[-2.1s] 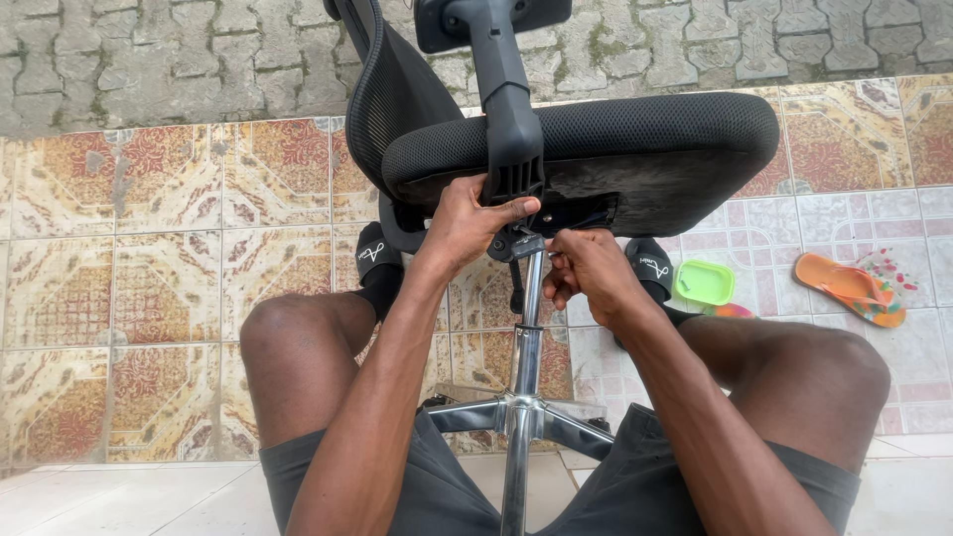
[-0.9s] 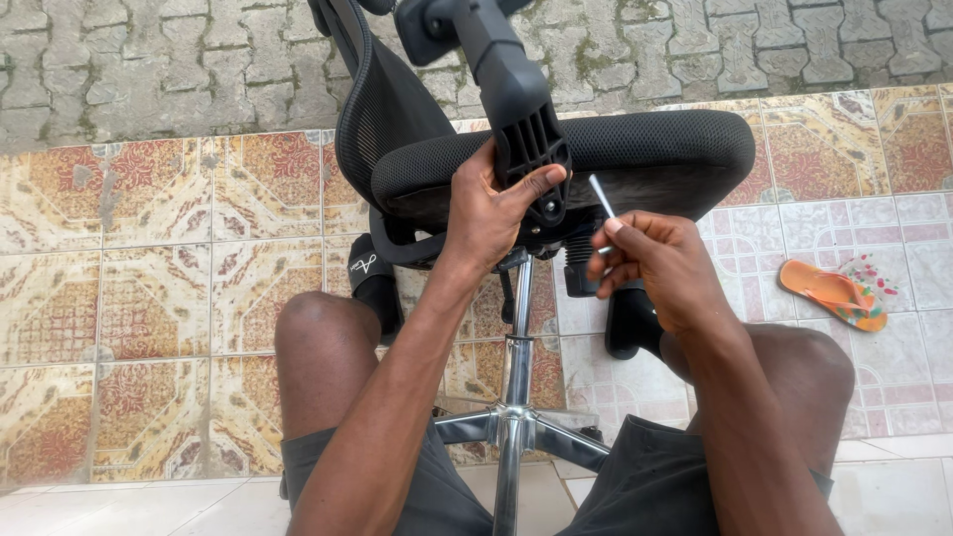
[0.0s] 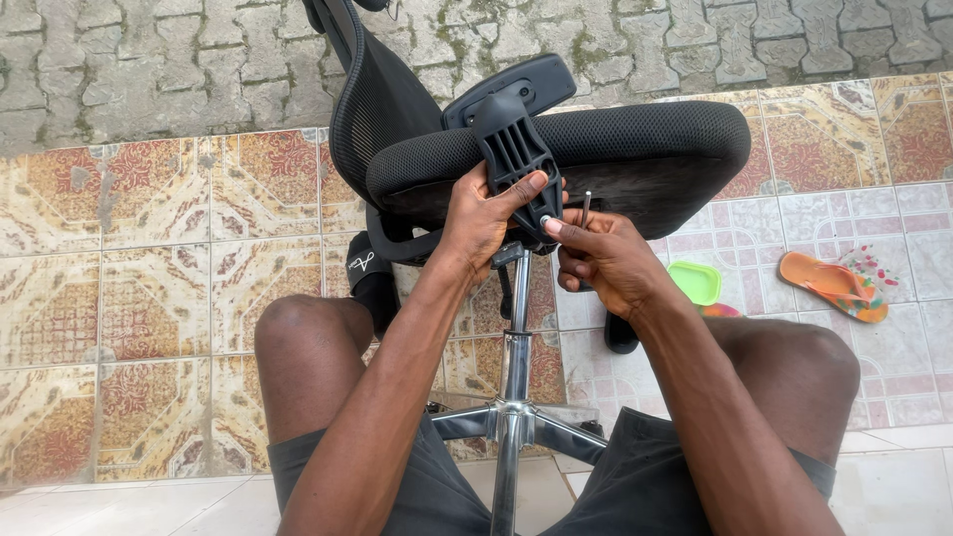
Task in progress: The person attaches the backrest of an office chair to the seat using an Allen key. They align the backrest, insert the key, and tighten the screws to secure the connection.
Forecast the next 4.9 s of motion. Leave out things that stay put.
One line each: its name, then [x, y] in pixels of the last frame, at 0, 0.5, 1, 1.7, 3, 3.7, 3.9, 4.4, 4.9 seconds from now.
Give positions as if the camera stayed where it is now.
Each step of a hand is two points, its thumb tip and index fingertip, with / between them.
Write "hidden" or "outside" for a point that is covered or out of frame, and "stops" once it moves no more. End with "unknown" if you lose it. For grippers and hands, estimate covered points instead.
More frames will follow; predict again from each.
black T-shaped armrest: [506, 119] [506, 117] [512, 116] outside [775, 202] [757, 197] stops
silver Allen key: [585, 208] [553, 229] [557, 236] outside [743, 239] [736, 289] [706, 299] [742, 252] [826, 144]
small metal screws: [545, 222] hidden hidden hidden hidden hidden [700, 293] [710, 280] [710, 280]
left hand: [542, 177]/[537, 171] [547, 178]/[542, 168] [550, 181]/[542, 170] [813, 272]/[912, 237] [713, 262]/[722, 252] [694, 265]/[687, 235] [690, 298]/[678, 292] [684, 302]/[672, 297] [762, 242]/[736, 227]
right hand: [550, 224]/[552, 235] [558, 231]/[565, 227] [561, 229]/[575, 229] outside/[944, 218] [742, 228]/[717, 234] [732, 280]/[717, 298] [701, 293]/[697, 313] [734, 297]/[724, 298] [841, 163]/[809, 163]

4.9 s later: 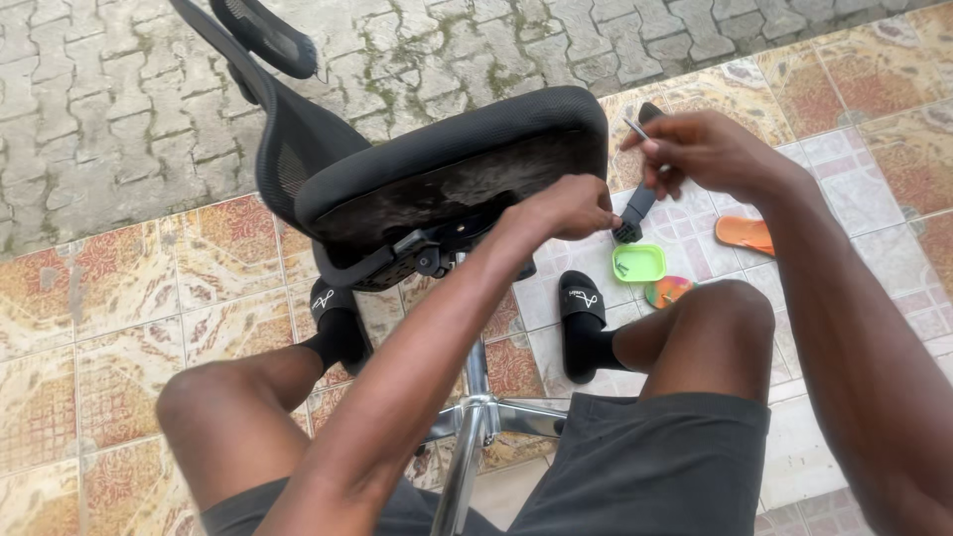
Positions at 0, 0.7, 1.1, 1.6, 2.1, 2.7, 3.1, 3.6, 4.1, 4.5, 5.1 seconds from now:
black mesh office chair: [447, 171] [447, 171] [453, 169] [466, 175] [492, 192] [462, 247] [474, 256] [471, 244] [438, 209] [394, 174] [421, 219]
silver Allen key: [637, 131] [519, 154] [550, 219] [554, 234] [557, 248] hidden hidden hidden hidden hidden [537, 230]
left hand: [617, 225]/[601, 215] [352, 226]/[352, 222] [386, 205]/[416, 216] [372, 182]/[307, 171] [399, 200]/[352, 156] [537, 223]/[517, 172] [577, 228]/[577, 212] [470, 242]/[505, 209] [297, 262]/[361, 210] [240, 277]/[270, 228] [311, 299]/[312, 264]
right hand: [650, 145]/[634, 150] [500, 177]/[497, 181] [537, 228]/[525, 239] [522, 235]/[499, 251] [545, 256]/[524, 264] [633, 240]/[620, 240] [608, 251]/[599, 254] [628, 249]/[601, 245] [645, 214]/[618, 221] [609, 139]/[569, 174] [549, 194]/[516, 233]

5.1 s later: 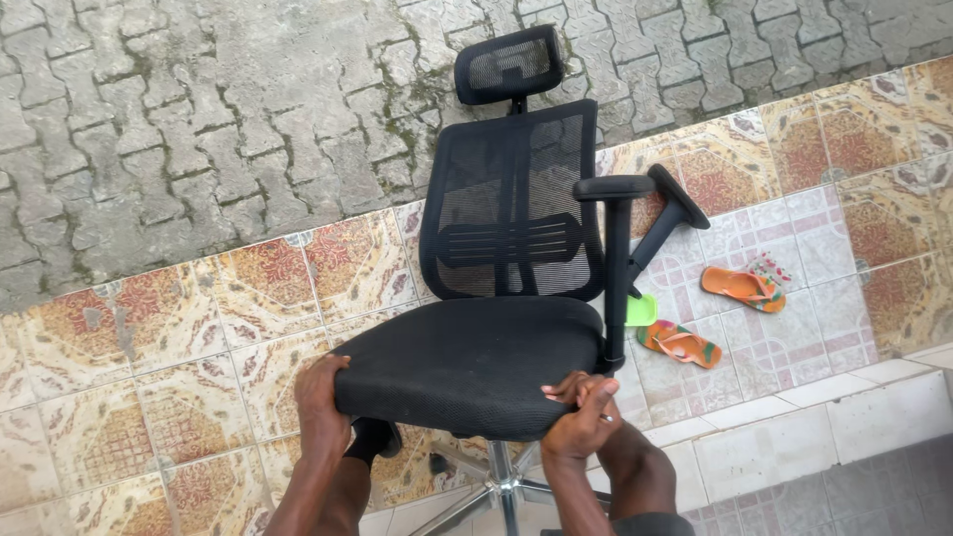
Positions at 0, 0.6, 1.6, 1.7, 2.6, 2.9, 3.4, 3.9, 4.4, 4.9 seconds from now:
black mesh office chair: [476, 357] [456, 342] [443, 352] [442, 353] [437, 356] [434, 332] [435, 318] [437, 332] [454, 374] [440, 369]
silver Allen key: [606, 418] [587, 355] [528, 327] [523, 326] [536, 351] [542, 348] [515, 366] [500, 387] [520, 403] [510, 416]
left hand: [351, 389]/[348, 361] [443, 374]/[422, 367] [337, 378]/[347, 374] [336, 368]/[347, 366] [382, 379]/[357, 361] [411, 381]/[369, 334] [382, 350]/[375, 315] [365, 378]/[369, 361] [435, 439]/[412, 421] [480, 459]/[466, 432]
right hand: [618, 382]/[579, 399] [575, 325]/[548, 341] [515, 308]/[492, 333] [511, 307]/[487, 332] [525, 330]/[511, 336] [530, 351]/[535, 359] [501, 365]/[505, 368] [496, 401]/[506, 383] [528, 407]/[520, 404] [511, 416]/[502, 416]

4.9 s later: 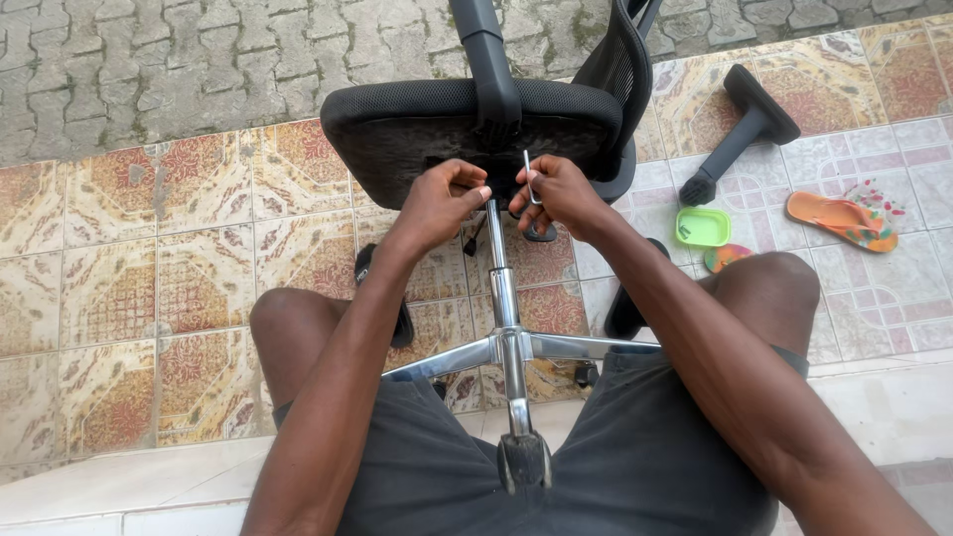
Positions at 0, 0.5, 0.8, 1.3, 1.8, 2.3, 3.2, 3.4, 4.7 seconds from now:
silver Allen key: [529, 176] [512, 150] [509, 172] [519, 170] [517, 169] [518, 169] [510, 161] [511, 158] [524, 182]
left hand: [487, 193]/[478, 179] [502, 191]/[504, 174] [496, 167]/[507, 168] [509, 166]/[502, 168] [508, 166]/[509, 168] [508, 166]/[511, 168] [509, 162]/[510, 162] [510, 162]/[512, 164] [519, 172]/[522, 182]
right hand: [529, 169]/[520, 180] [510, 146]/[503, 153] [524, 166]/[519, 169] [526, 171]/[525, 166] [528, 169]/[522, 163] [530, 170]/[524, 164] [521, 175]/[514, 173] [516, 173]/[508, 172] [621, 315]/[600, 313]

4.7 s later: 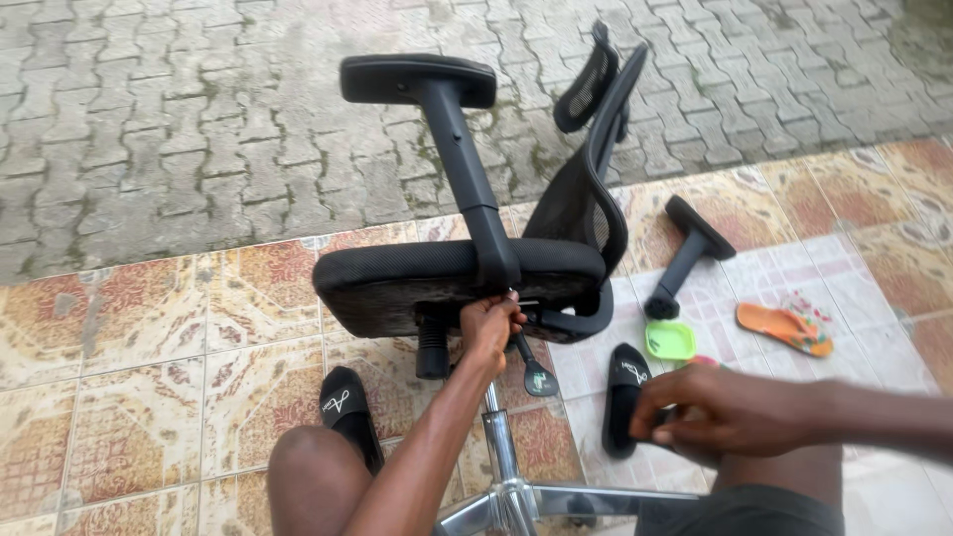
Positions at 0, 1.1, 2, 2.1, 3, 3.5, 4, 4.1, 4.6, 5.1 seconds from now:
silver Allen key: [521, 302] [513, 291] [513, 288] [513, 287] [520, 284] [529, 282] [530, 283] [530, 282] [510, 278] [516, 283]
left hand: [516, 294]/[519, 302] [513, 286]/[517, 296] [515, 285]/[520, 294] [514, 283]/[520, 294] [505, 283]/[516, 290] [513, 281]/[512, 293] [520, 283]/[512, 297] [522, 283]/[510, 292] [497, 287]/[497, 287] [526, 282]/[524, 277]
right hand: [663, 438]/[638, 435] [522, 296]/[526, 310] [525, 295]/[528, 304] [529, 290]/[531, 300] [547, 265]/[520, 270] [550, 276]/[517, 310] [553, 270]/[526, 294] [552, 265]/[541, 298] [518, 268]/[505, 287] [494, 293]/[506, 301]

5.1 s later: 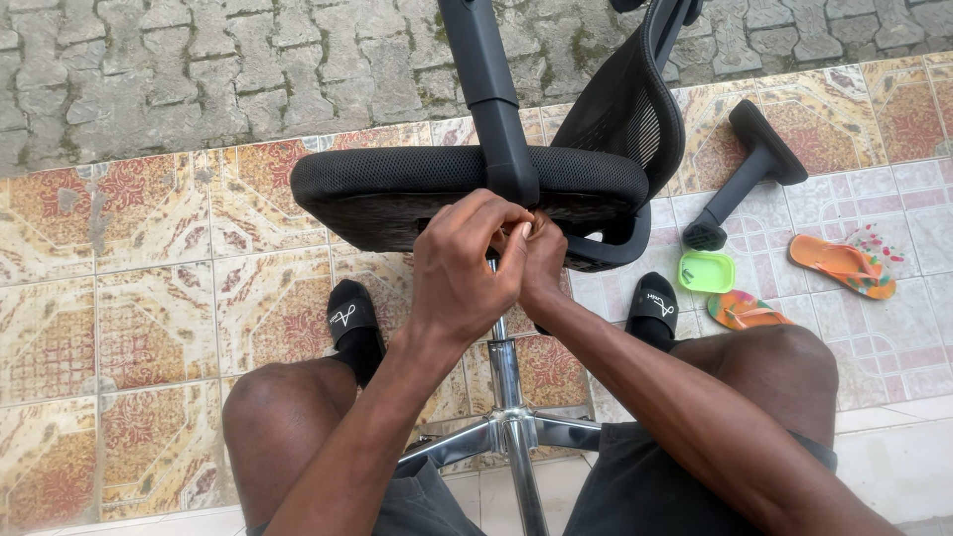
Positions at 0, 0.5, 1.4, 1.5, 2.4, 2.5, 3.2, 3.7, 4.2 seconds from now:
left hand: [519, 233]/[519, 225] [496, 230]/[492, 226] [515, 219]/[518, 224] [514, 218]/[519, 223] [472, 232]/[482, 230] [476, 227]/[482, 233] [521, 239]/[513, 245] [496, 240]/[493, 244] [487, 229]/[506, 240]
right hand: [491, 226]/[506, 236] [518, 233]/[531, 227] [537, 219]/[556, 243] [537, 217]/[560, 240] [541, 201]/[498, 222] [516, 202]/[506, 221] [528, 239]/[555, 247] [516, 226]/[499, 248] [567, 183]/[513, 237]

